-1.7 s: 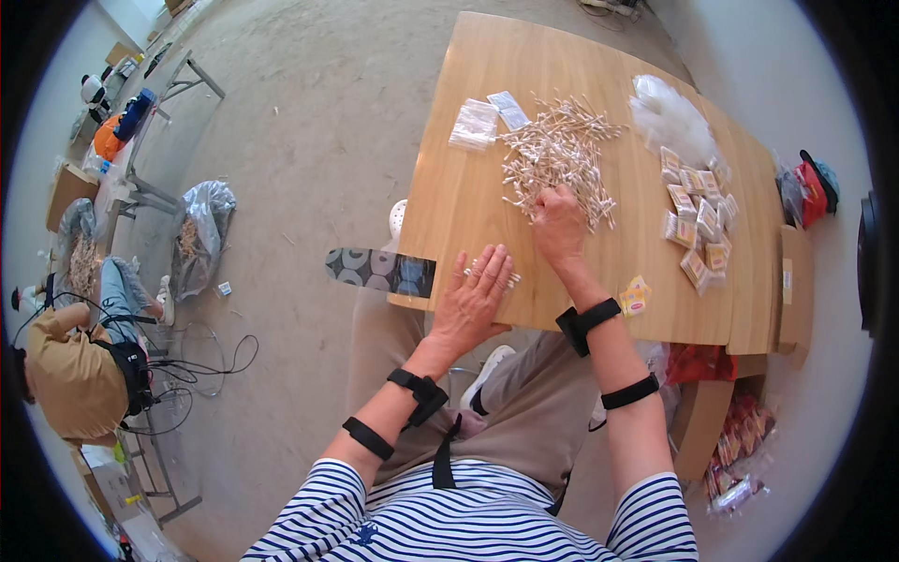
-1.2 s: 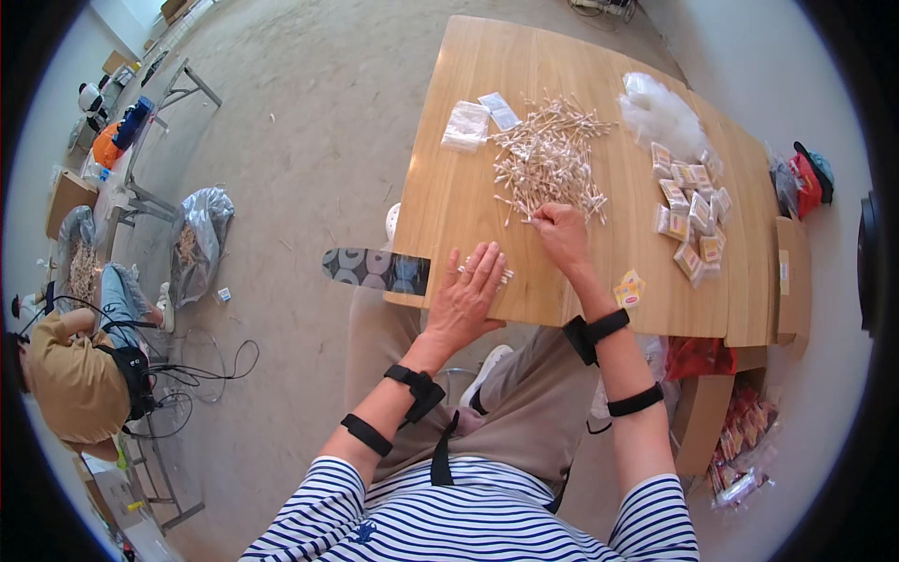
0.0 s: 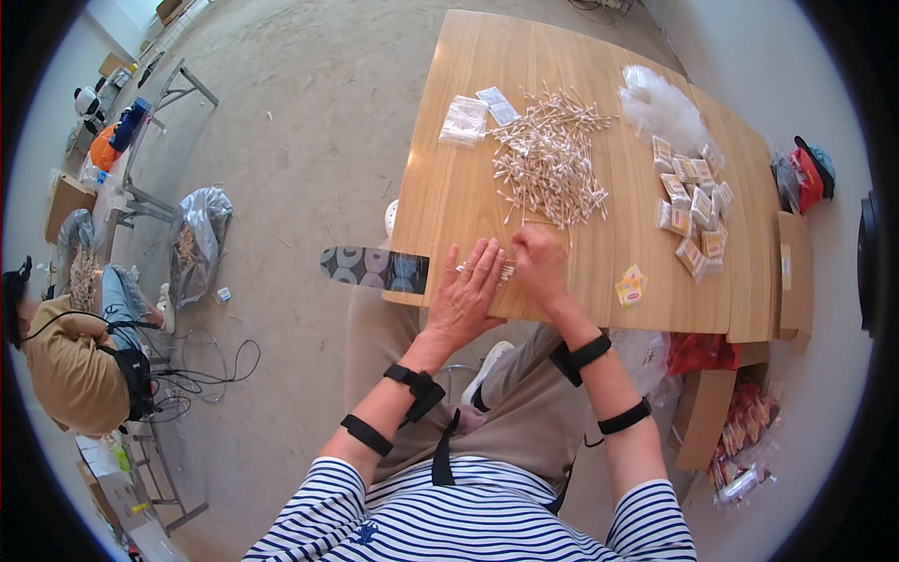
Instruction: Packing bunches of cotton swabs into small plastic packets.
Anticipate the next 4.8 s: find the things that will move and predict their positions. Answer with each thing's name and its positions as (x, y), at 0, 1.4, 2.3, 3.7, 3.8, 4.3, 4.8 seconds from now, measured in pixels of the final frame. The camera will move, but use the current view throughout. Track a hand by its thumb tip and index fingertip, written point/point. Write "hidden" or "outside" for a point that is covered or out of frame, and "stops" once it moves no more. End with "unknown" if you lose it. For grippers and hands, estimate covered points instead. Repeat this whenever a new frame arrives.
right hand: (506, 249)/(510, 247) (545, 228)/(545, 226) (502, 239)/(501, 240) (506, 253)/(506, 251) (508, 252)/(509, 249) (512, 247)/(514, 246) (510, 245)/(514, 244)

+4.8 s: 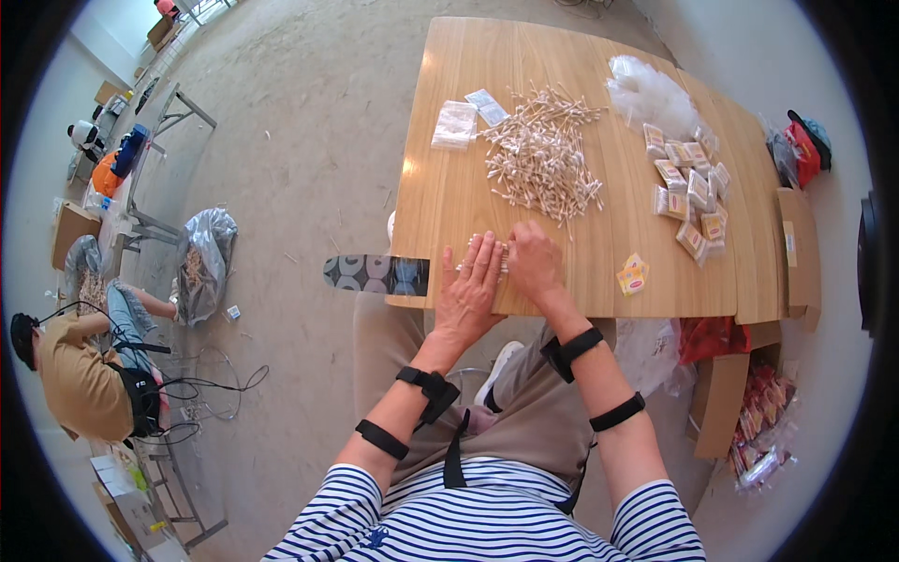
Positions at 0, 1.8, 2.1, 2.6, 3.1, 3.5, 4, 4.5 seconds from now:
left hand: (502, 316)/(498, 245) (501, 307)/(483, 237) (463, 233)/(458, 207) (456, 235)/(462, 216) (446, 258)/(448, 241) (453, 293)/(458, 275) (454, 291)/(460, 277) (454, 282)/(460, 269)
right hand: (510, 243)/(514, 243) (515, 265)/(535, 237) (514, 247)/(519, 226) (505, 241)/(506, 223) (490, 269)/(514, 233) (470, 322)/(491, 247) unknown

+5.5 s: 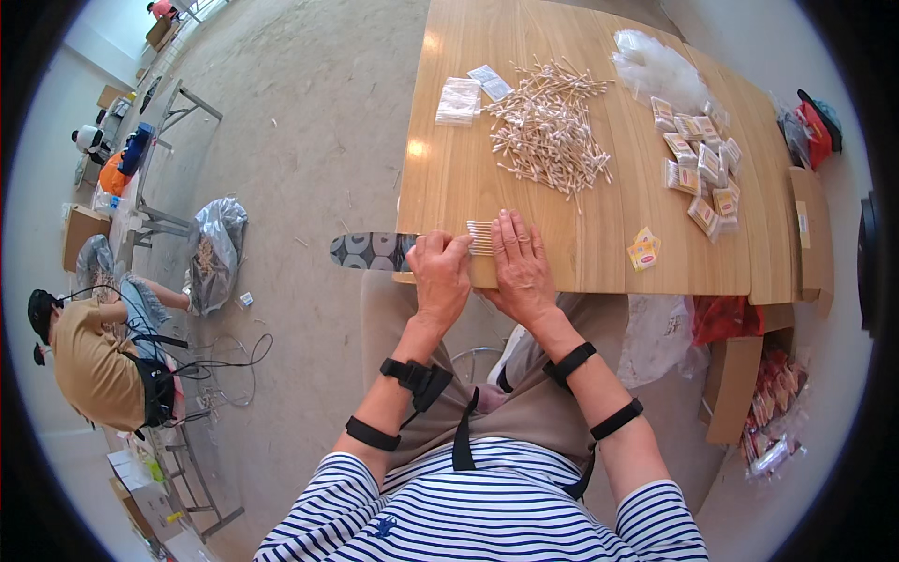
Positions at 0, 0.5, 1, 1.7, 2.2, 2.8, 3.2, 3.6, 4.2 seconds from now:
left hand: (465, 253)/(471, 239) (465, 253)/(470, 236) (463, 250)/(469, 233) (466, 251)/(467, 227) (504, 291)/(484, 224) (525, 299)/(492, 222) stops

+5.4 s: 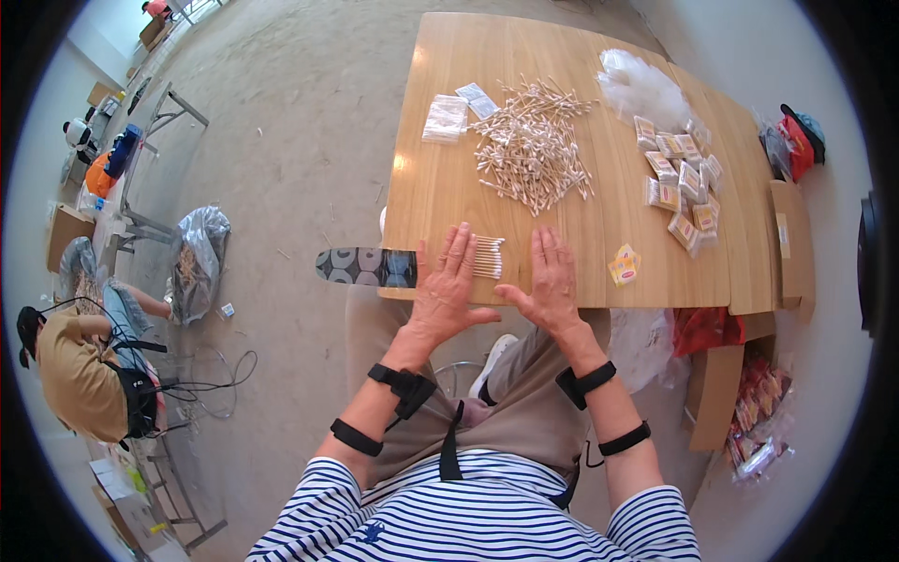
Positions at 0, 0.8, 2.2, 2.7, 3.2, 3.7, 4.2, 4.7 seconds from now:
small yellow label: hidden hidden (521, 306) (481, 271) (480, 257) (472, 256) stops
left hand: (496, 319)/(471, 237) (466, 317)/(449, 239) (523, 320)/(517, 299) (474, 286)/(467, 281) (454, 297)/(449, 293) (458, 251)/(464, 230) (463, 258)/(472, 237) (460, 272)/(460, 239)
right hand: (497, 292)/(536, 232) (505, 309)/(532, 243) (530, 302)/(536, 301) (490, 264)/(491, 263) (494, 257)/(505, 242) (462, 311)/(480, 231) stops

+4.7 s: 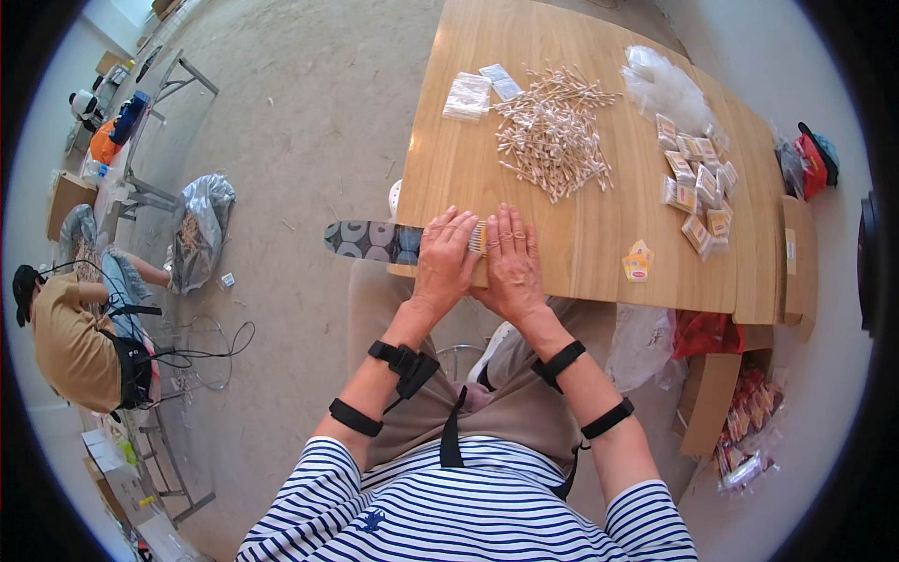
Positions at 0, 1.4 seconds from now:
left hand: (473, 253)/(475, 220) (473, 254)/(473, 244)

